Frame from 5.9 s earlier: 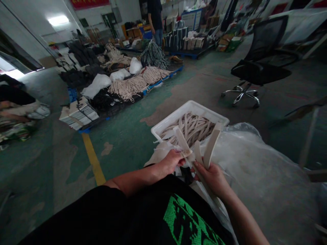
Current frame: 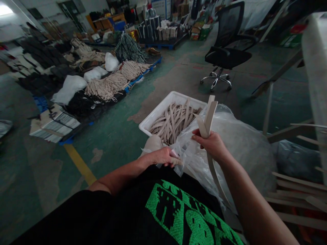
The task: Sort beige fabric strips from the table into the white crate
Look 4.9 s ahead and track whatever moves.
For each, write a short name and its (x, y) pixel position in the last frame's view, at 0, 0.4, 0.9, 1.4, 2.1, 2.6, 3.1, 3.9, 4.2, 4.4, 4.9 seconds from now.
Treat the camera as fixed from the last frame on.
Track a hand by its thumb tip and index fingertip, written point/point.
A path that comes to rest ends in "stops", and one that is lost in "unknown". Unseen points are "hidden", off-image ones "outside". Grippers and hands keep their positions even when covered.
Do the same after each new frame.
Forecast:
bunch of beige fabric strips: (207, 128) (207, 128) (202, 142) (208, 145) (209, 144) (208, 145) (204, 146) (201, 147) (196, 144) (186, 139) (188, 140)
beige fabric strip: (202, 128) (201, 128) (195, 148) (187, 146) (185, 153) (185, 154) (184, 153) (184, 152) (180, 150) (174, 142) (177, 146)
left hand: (184, 163)/(181, 167) (186, 161)/(179, 165) (175, 134)/(172, 139) (170, 129)/(166, 135) (162, 128)/(159, 134) (160, 130)/(158, 136) (160, 130)/(158, 135) (163, 131)/(161, 136) (170, 139)/(168, 144) (176, 143)/(173, 147) (174, 139)/(171, 144)
right hand: (191, 136)/(193, 134) (191, 133)/(192, 132) (200, 150)/(189, 159) (194, 158)/(190, 155) (196, 163)/(194, 162) (196, 161)/(194, 161) (196, 161)/(196, 161) (196, 163)/(196, 163) (187, 156)/(187, 159) (181, 149)/(182, 159) (182, 150)/(185, 161)

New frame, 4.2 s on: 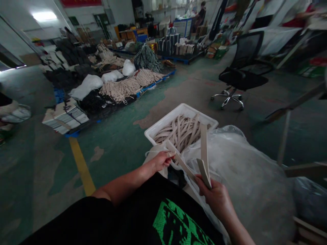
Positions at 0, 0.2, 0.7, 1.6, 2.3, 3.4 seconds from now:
bunch of beige fabric strips: (205, 165) (194, 158) (196, 159) (199, 157) (199, 159) (217, 176)
beige fabric strip: (186, 169) (181, 158) (184, 164) (188, 158) (188, 162) (180, 133)
left hand: (177, 154)/(173, 158) (183, 160)/(179, 164) (182, 155)/(177, 159) (189, 157)/(182, 160) (189, 158)/(181, 162) (178, 139)/(173, 140)
right hand: (193, 177)/(192, 179) (188, 168)/(187, 178) (188, 169)/(190, 181) (191, 166)/(190, 178) (189, 169)/(187, 180) (207, 172)/(199, 176)

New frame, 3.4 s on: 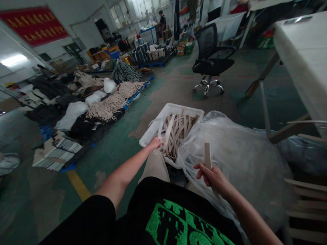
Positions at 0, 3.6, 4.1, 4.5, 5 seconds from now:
bunch of beige fabric strips: (208, 163) (212, 154) (206, 152) (205, 149) (201, 141)
beige fabric strip: (168, 133) (169, 101) hidden hidden hidden
beige fabric strip: hidden (211, 159) (206, 155) (203, 151) (199, 145)
left hand: (168, 139)/(163, 142) (167, 110)/(165, 110) (171, 142)/(175, 149) (187, 163)/(192, 173) (185, 167)/(188, 169)
right hand: (198, 163)/(194, 168) (207, 163)/(205, 166) (204, 160)/(202, 163) unknown

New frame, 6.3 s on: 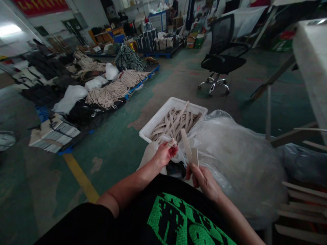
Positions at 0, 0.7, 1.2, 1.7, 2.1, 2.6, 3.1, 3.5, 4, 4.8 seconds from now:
bunch of beige fabric strips: (194, 160) (184, 159) (183, 159) (184, 159) (186, 157) (188, 149) (182, 146) (180, 146) (188, 162) (177, 158)
beige fabric strip: (187, 146) (180, 148) (181, 150) (180, 152) (181, 157) (175, 150) (173, 147) (173, 146) (181, 165) (172, 169)
left hand: (175, 139)/(173, 143) (178, 141)/(178, 146) (177, 142)/(178, 146) (182, 149)/(180, 151) (171, 142)/(170, 143) (169, 142)/(169, 143) (174, 147)/(175, 149) (174, 146)/(175, 147) (170, 151)/(168, 152) (162, 162)/(164, 165)
right hand: (192, 162)/(187, 173) (181, 161)/(180, 173) (181, 164)/(180, 175) (180, 161)/(179, 173) (187, 165)/(189, 173) (184, 157)/(187, 161) (181, 158)/(185, 162) (179, 159)/(183, 165) (189, 171)/(190, 176) (174, 169)/(180, 178)

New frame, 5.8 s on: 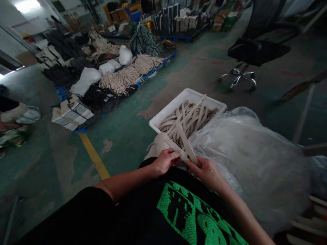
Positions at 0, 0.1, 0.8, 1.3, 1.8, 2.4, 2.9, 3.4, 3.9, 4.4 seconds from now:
bunch of beige fabric strips: (189, 148) (195, 153) (200, 142) (256, 178) (241, 177) (244, 170) (244, 170) (222, 142) (226, 133) (242, 153)
beige fabric strip: (183, 157) (187, 161) (190, 148) (202, 77) hidden hidden hidden hidden hidden hidden
left hand: (182, 153)/(180, 154) (180, 151)/(178, 152) (194, 145)/(189, 146) (207, 80)/(200, 81) (202, 144)/(198, 140) (200, 140)/(203, 140) (213, 151)/(211, 155) (204, 162)/(202, 162) (196, 172)/(194, 175) (188, 133)/(189, 136)
right hand: (188, 163)/(191, 171) (191, 165)/(194, 174) (199, 153)/(195, 161) (247, 176)/(233, 174) (235, 180)/(223, 179) (238, 170)/(228, 169) (236, 170)/(222, 170) (210, 143)/(210, 147) (211, 136)/(211, 140) (249, 146)/(233, 140)

